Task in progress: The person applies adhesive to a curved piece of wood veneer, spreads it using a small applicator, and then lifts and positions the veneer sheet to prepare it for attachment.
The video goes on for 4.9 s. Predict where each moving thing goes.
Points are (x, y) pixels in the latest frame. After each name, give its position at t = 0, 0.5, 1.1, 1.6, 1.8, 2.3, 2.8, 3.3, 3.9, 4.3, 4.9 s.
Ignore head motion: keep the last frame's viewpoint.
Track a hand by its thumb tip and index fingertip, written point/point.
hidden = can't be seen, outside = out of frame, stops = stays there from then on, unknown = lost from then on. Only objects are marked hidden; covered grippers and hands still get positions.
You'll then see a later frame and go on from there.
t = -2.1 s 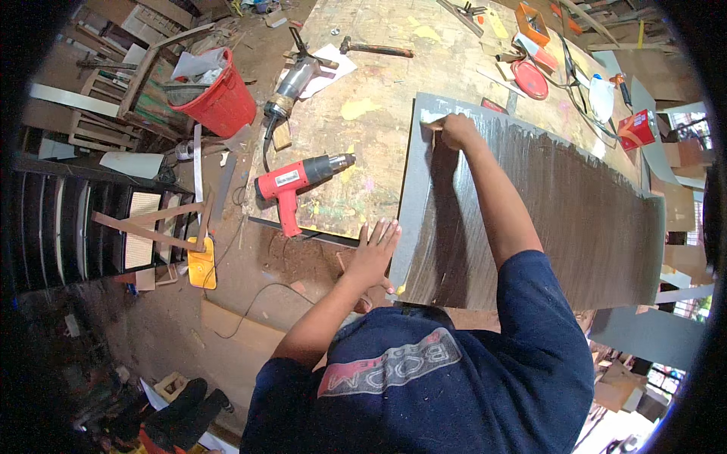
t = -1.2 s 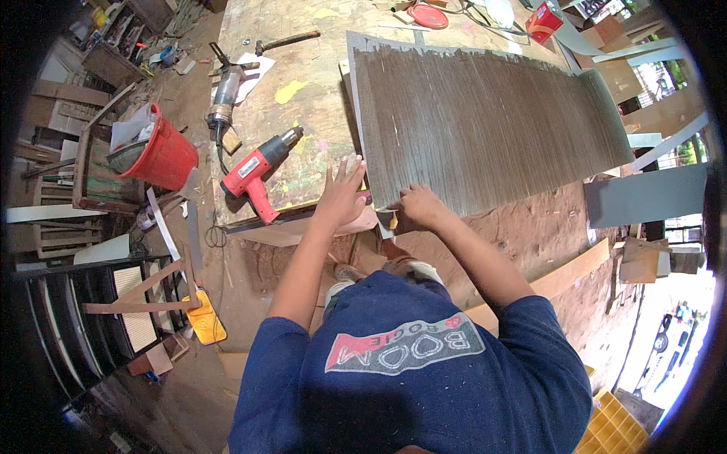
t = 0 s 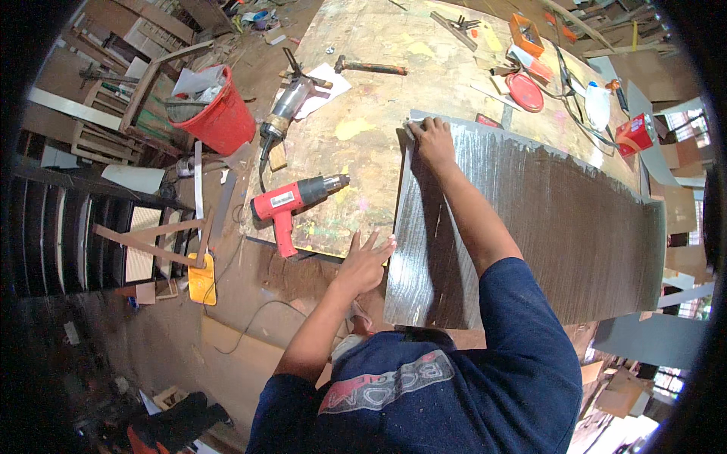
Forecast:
dark wood-grain veneer sheet: (532, 227) (527, 223) (527, 227) (528, 238) (529, 240) (535, 244) (532, 245) (530, 247) (531, 236) (533, 240) (535, 246)
small flat glue spreader: (411, 128) (412, 184) (414, 145) (407, 209) (406, 229) (410, 266) (424, 303) (407, 246) (423, 253) (433, 258) (420, 261)
left hand: (378, 266)/(393, 244) (380, 262)/(394, 241) (390, 263)/(392, 242) (397, 282)/(386, 255) (400, 307)/(387, 278) (394, 315)/(385, 294) (394, 312)/(386, 297) (394, 312)/(387, 297) (398, 313)/(386, 295) (388, 313)/(381, 297) (391, 312)/(384, 296)
right hand: (424, 134)/(412, 121) (433, 200)/(405, 182) (415, 147)/(413, 148) (413, 213)/(405, 210) (420, 237)/(406, 231) (425, 270)/(413, 262) (438, 308)/(425, 292) (422, 243)/(421, 239) (385, 259)/(391, 251) (454, 271)/(443, 257) (431, 266)/(432, 264)

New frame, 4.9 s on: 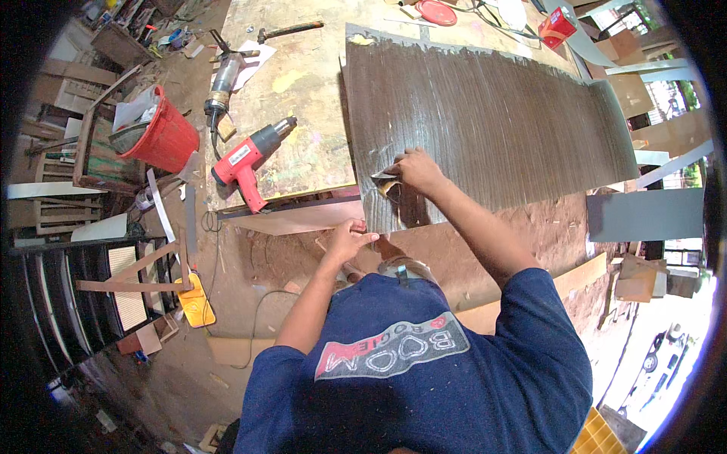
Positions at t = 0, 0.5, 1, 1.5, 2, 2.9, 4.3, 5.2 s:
dark wood-grain veneer sheet: (488, 127) (489, 134) (494, 124) (477, 122) (465, 125) (477, 129) (471, 125) (448, 100)
small flat glue spreader: (385, 176) (419, 244) (438, 87) (429, 59) (377, 53) (427, 206) (391, 66) (341, 57)
left hand: (377, 236)/(364, 227) (376, 236)/(364, 227) (369, 233)/(364, 229) (356, 247)/(360, 248) (356, 246)/(360, 246) (358, 239)/(360, 240) (352, 246)/(354, 246) (387, 177)/(365, 111)
right hand: (397, 176)/(397, 175) (427, 250)/(414, 247) (455, 97)/(434, 80) (447, 65)/(429, 53) (393, 57)/(375, 48) (441, 210)/(440, 209) (391, 56)/(392, 56) (344, 56)/(347, 54)

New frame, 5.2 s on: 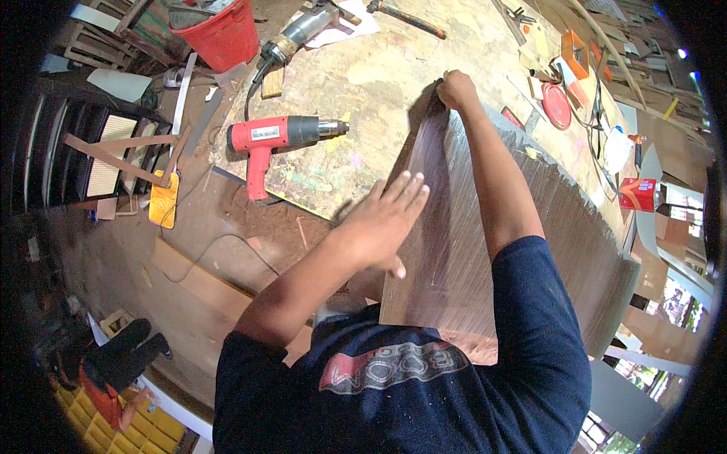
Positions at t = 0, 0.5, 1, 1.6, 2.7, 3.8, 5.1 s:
small flat glue spreader: (440, 84) (457, 91) (483, 116) (429, 102) (463, 99) (455, 59) (507, 134)
left hand: (396, 266)/(423, 187) (383, 239)/(397, 178) (405, 232)/(400, 178) (405, 233)/(397, 179) (406, 227)/(393, 179) (409, 228)/(398, 179) (414, 222)/(397, 175)
right hand: (443, 86)/(447, 85) (465, 100)/(462, 92) (492, 114)/(495, 116) (441, 102)/(434, 99) (482, 109)/(464, 96) (458, 71)/(454, 60) (511, 131)/(504, 126)

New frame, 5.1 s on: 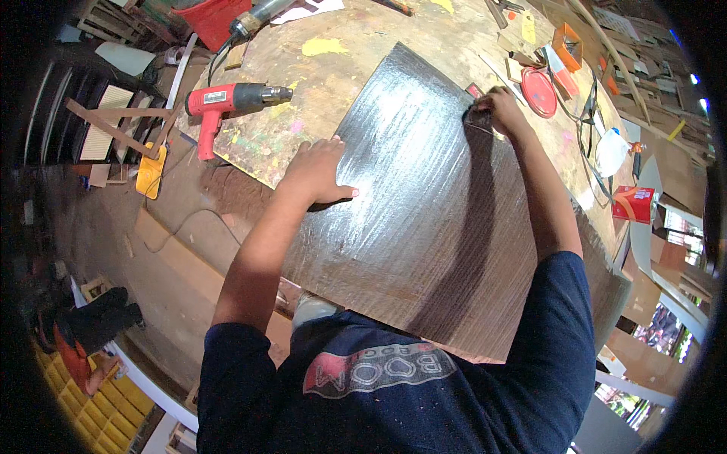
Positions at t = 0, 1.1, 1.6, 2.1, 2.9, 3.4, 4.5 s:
small flat glue spreader: (479, 116) (434, 88) (489, 126) (527, 154) (533, 155) (531, 161) (529, 159)
left hand: (352, 192)/(339, 143) (350, 193)/(339, 142) (348, 192)/(335, 142) (352, 191)/(334, 139) (349, 194)/(337, 138) (346, 190)/(337, 136) (490, 288)/(490, 268)
right hand: (483, 113)/(477, 107) (451, 83)/(441, 76) (496, 127)/(497, 126) (540, 164)/(532, 150) (542, 153)/(540, 146) (541, 157)/(535, 155) (540, 161)/(531, 150)

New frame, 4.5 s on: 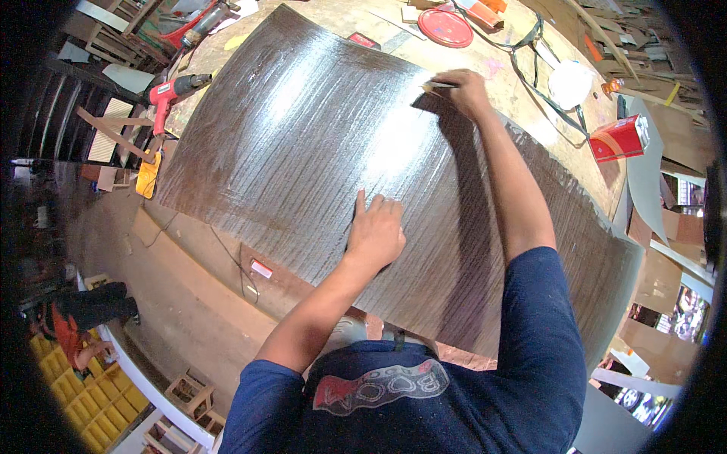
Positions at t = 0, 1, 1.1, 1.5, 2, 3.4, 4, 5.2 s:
small flat glue spreader: (437, 86) (434, 95) (449, 104) (507, 138) (506, 146) (566, 186) (587, 203) (632, 308)
left hand: (400, 232)/(396, 207) (396, 231)/(396, 206) (396, 231)/(396, 206) (395, 230)/(394, 205) (393, 229)/(392, 202) (390, 227)/(389, 201) (384, 211)/(378, 190) (549, 335)/(557, 316)
right hand: (453, 87)/(437, 76) (443, 85)/(443, 84) (459, 94)/(460, 94) (516, 131)/(515, 133) (522, 158)/(508, 141) (577, 185)/(570, 181) (596, 216)/(592, 200) (628, 314)/(634, 306)

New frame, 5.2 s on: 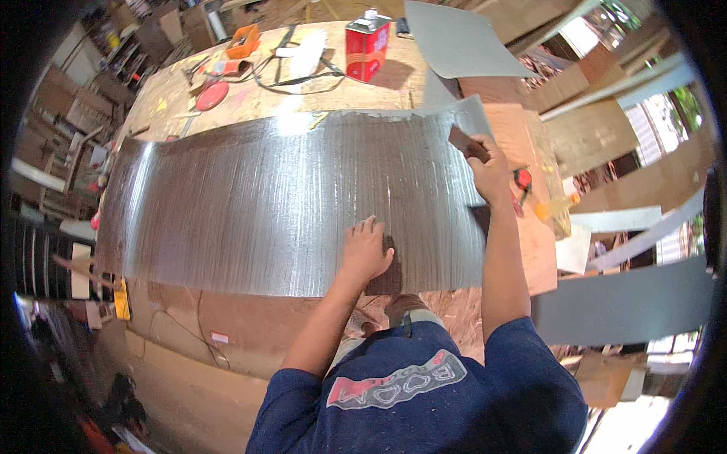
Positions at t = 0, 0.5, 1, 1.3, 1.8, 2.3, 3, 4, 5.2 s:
small flat glue spreader: (467, 143) (310, 125) (332, 128) (375, 123) (389, 123) (381, 122) (437, 122) (463, 114) (478, 125)
left hand: (389, 248)/(380, 224) (392, 237)/(369, 213) (391, 232)/(368, 209) (391, 234)/(368, 211) (390, 236)/(368, 212) (389, 234)/(368, 211) (388, 232)/(366, 211) (432, 212)/(428, 194) (479, 221)/(479, 205)
right hand: (468, 153)/(467, 139) (318, 121)/(309, 127) (336, 116)/(333, 121) (380, 114)/(375, 119) (402, 123)/(388, 120) (389, 118)/(378, 120) (445, 114)/(434, 118) (470, 115)/(459, 113) (481, 117)/(476, 121)

